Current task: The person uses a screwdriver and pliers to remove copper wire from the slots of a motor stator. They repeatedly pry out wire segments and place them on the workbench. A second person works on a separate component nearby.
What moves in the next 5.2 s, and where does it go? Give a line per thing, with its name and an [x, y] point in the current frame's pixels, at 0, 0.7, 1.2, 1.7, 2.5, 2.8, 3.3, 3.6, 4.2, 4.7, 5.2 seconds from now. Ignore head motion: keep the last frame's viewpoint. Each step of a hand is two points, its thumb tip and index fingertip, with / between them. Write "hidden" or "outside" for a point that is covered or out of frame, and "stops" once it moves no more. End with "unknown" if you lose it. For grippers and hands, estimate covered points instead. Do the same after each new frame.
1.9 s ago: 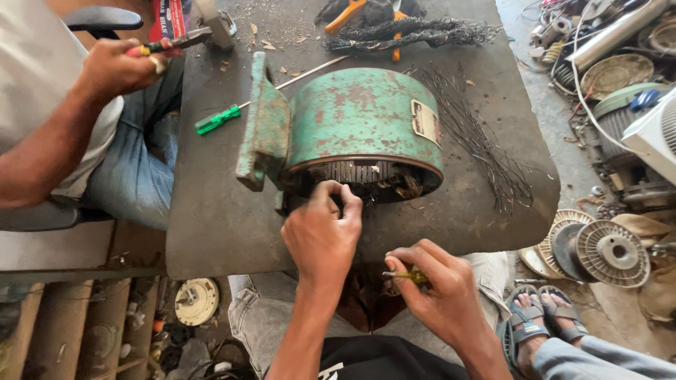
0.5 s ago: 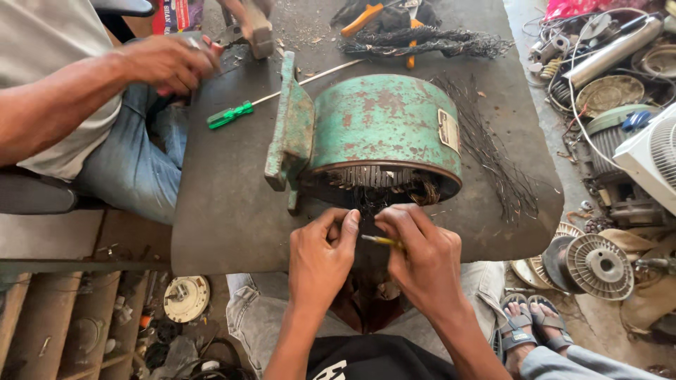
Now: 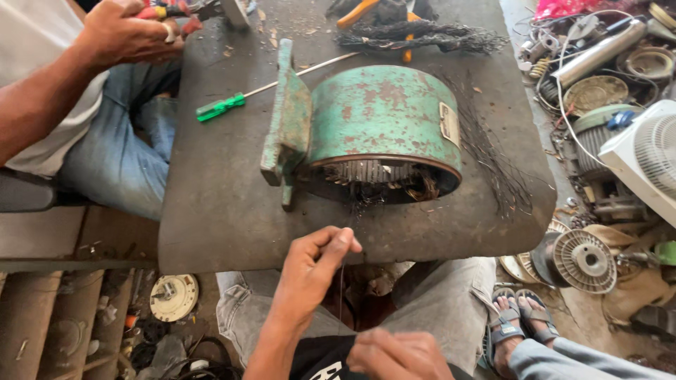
small yellow screwdriver: [438, 288] [508, 350] [535, 290] [562, 232] [540, 262] [447, 284] [436, 288] [454, 332] outside [580, 303] [653, 289]
thin dark wire strand: [342, 280] [366, 286] [443, 226] [508, 175] hidden hidden hidden hidden hidden hidden hidden
thin dark wire strand: hidden hidden hidden hidden hidden hidden [388, 271] [401, 303] [361, 316] [414, 255] [459, 204]
left hand: [347, 233]/[356, 252] [294, 251]/[311, 250] [219, 242]/[236, 248] [295, 274]/[300, 284] [363, 196]/[358, 204] [391, 264]/[390, 266] [407, 320]/[401, 314] [379, 253]/[393, 264] [280, 235]/[306, 246] [234, 236]/[264, 244] [272, 264]/[288, 273]
right hand: [361, 363]/[363, 354] [485, 324]/[494, 315] [627, 295]/[644, 288] [547, 220]/[552, 208] [519, 236]/[529, 219] [423, 264]/[422, 250] [405, 295]/[401, 280] [420, 331]/[428, 325] outside/[456, 378] [544, 296]/[548, 290] [619, 271]/[619, 263]

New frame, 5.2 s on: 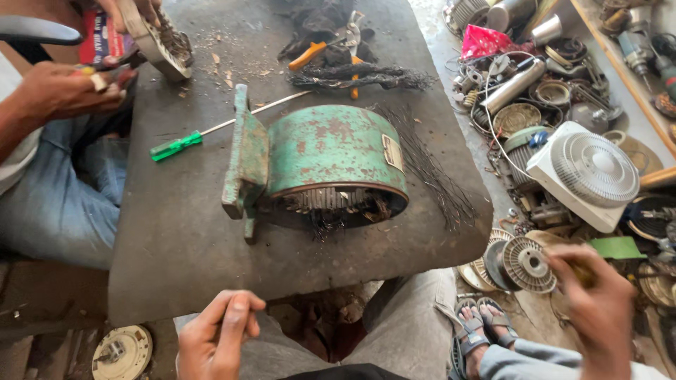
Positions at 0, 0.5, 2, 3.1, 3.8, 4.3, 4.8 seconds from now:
small yellow screwdriver: [579, 273] [493, 209] [350, 241] [347, 236] [396, 283] [387, 310] outside
thin dark wire strand: [414, 218] [441, 177] hidden hidden hidden hidden hidden
thin dark wire strand: hidden hidden hidden hidden [336, 230] [342, 278] [350, 346]
left hand: [241, 298]/[259, 305] [282, 292]/[291, 313] [319, 232]/[308, 221] [316, 226]/[309, 215] [340, 253]/[334, 261] [358, 321]/[352, 302] [287, 300]/[306, 313]
right hand: [552, 262]/[551, 255] [478, 207]/[482, 198] [342, 241]/[346, 226] [336, 234]/[338, 223] [385, 283]/[390, 271] [370, 313]/[374, 306] outside/[399, 369]

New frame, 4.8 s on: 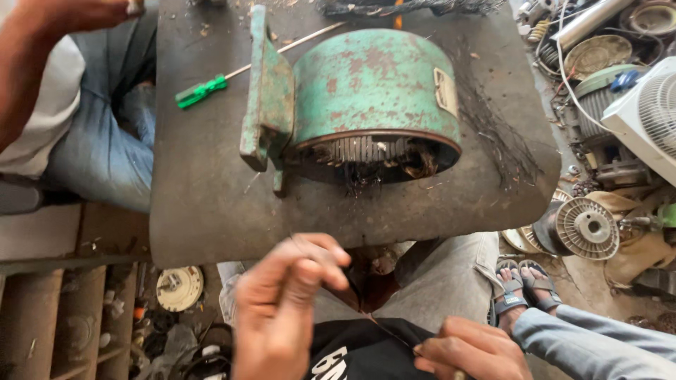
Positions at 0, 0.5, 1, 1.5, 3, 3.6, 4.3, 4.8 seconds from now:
small yellow screwdriver: [456, 375] [511, 276] [562, 185] [552, 204] [377, 202] [375, 203] [421, 256] [386, 268]
thin dark wire strand: [378, 321] [451, 221] [508, 144] hidden hidden hidden hidden hidden
left hand: [309, 270]/[331, 285] [217, 254]/[245, 255] [271, 255]/[286, 257] [310, 233]/[309, 223] [343, 196]/[336, 181] [344, 192]/[333, 182] [353, 183]/[347, 203] [389, 280]/[381, 292]
right hand: [420, 361]/[429, 346] [483, 349]/[492, 338] [547, 179]/[551, 172] [526, 185]/[542, 179] [362, 199]/[362, 180] [364, 200]/[364, 179] [406, 247]/[412, 232] [392, 252]/[378, 248]

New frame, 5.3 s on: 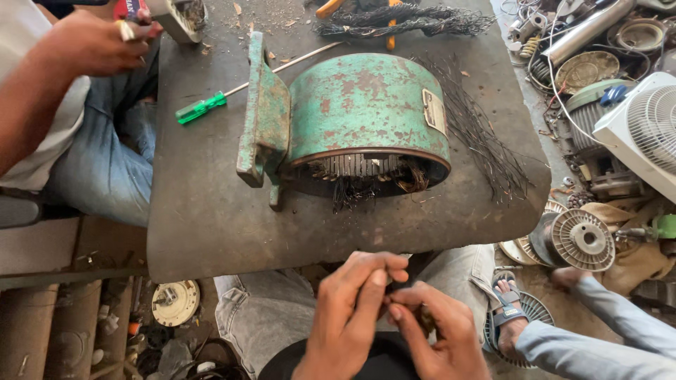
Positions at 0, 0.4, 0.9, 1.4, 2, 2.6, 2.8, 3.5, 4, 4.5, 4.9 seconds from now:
small yellow screwdriver: [425, 315] [439, 327] [509, 284] [592, 233] [488, 244] [388, 255] [383, 256] [389, 253] [478, 263] [584, 274] outside
thin dark wire strand: [380, 243] [376, 252] [357, 310] [512, 174] hidden hidden hidden hidden hidden hidden hidden
thin dark wire strand: hidden hidden hidden hidden hidden hidden [346, 192] [356, 220] [394, 305] hidden hidden
left hand: [380, 272]/[399, 261] [404, 319]/[407, 304] [292, 261]/[297, 259] [279, 247]/[281, 249] [316, 239]/[312, 223] [330, 196]/[328, 195] [342, 202]/[339, 202] [353, 277]/[350, 270] [370, 270]/[375, 276] [243, 238]/[258, 243] [259, 273]/[264, 277]
right hand: [399, 310]/[399, 303] [407, 321]/[411, 316] [429, 365]/[427, 357] [563, 216]/[567, 204] [505, 197]/[502, 178] [372, 253]/[373, 223] [365, 257]/[366, 230] [358, 250]/[357, 249] [417, 341]/[420, 336] [492, 356]/[496, 349] [654, 259]/[661, 259]

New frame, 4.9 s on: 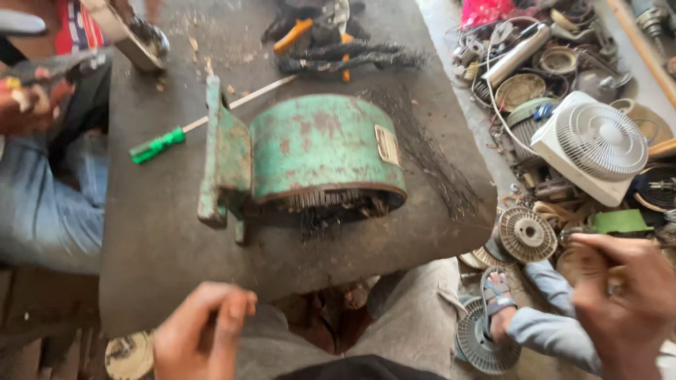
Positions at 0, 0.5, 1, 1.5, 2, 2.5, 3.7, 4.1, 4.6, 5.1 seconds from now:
small yellow screwdriver: [615, 283] [562, 254] [509, 225] [386, 281] [373, 283] [346, 244] [345, 250] [387, 269] [346, 239] [395, 348]
thin dark wire strand: hidden hidden hidden hidden hidden hidden hidden [324, 234] [325, 226] [352, 312]
left hand: [236, 301]/[240, 305] [264, 300]/[261, 299] [288, 304]/[283, 294] [307, 227]/[303, 220] [321, 225]/[308, 216] [318, 232]/[307, 219] [325, 220]/[329, 220] [326, 255]/[321, 274] [335, 274]/[329, 290] [385, 368]/[374, 361]
right hand: [591, 262]/[596, 262] [526, 205]/[526, 193] [484, 213]/[487, 196] [381, 287]/[374, 269] [359, 283]/[358, 258] [337, 241]/[338, 223] [354, 261]/[351, 248] [378, 275]/[376, 266] [330, 244]/[321, 239] [383, 348]/[380, 335]

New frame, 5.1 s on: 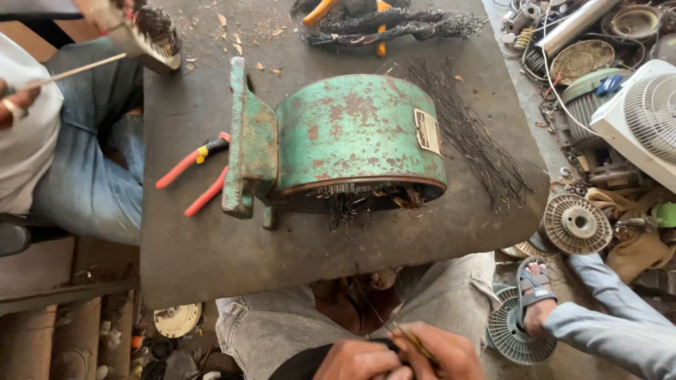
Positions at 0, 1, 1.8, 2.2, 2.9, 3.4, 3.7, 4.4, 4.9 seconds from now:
small yellow screwdriver: [416, 343] [501, 374] [523, 196] [529, 211] [444, 274] [425, 278] [420, 278] [364, 222] [395, 336]
thin dark wire strand: [372, 306] [411, 325] [478, 164] hidden hidden hidden hidden hidden hidden
thin dark wire strand: hidden hidden hidden hidden hidden hidden hidden [338, 214] [353, 269]
left hand: [406, 365]/[394, 357] [309, 266]/[341, 283] [292, 292]/[310, 294] [295, 290]/[301, 281] [324, 226]/[319, 218] [339, 214]/[329, 202] [338, 205]/[332, 211] [335, 245]/[337, 249] [342, 329]/[351, 331]
right hand: [404, 342]/[400, 329] [496, 373]/[487, 347] [518, 198]/[518, 181] [513, 204]/[520, 191] [433, 275]/[435, 260] [419, 283]/[419, 268] [415, 284]/[413, 269] [344, 223]/[335, 220] [375, 340]/[377, 332]

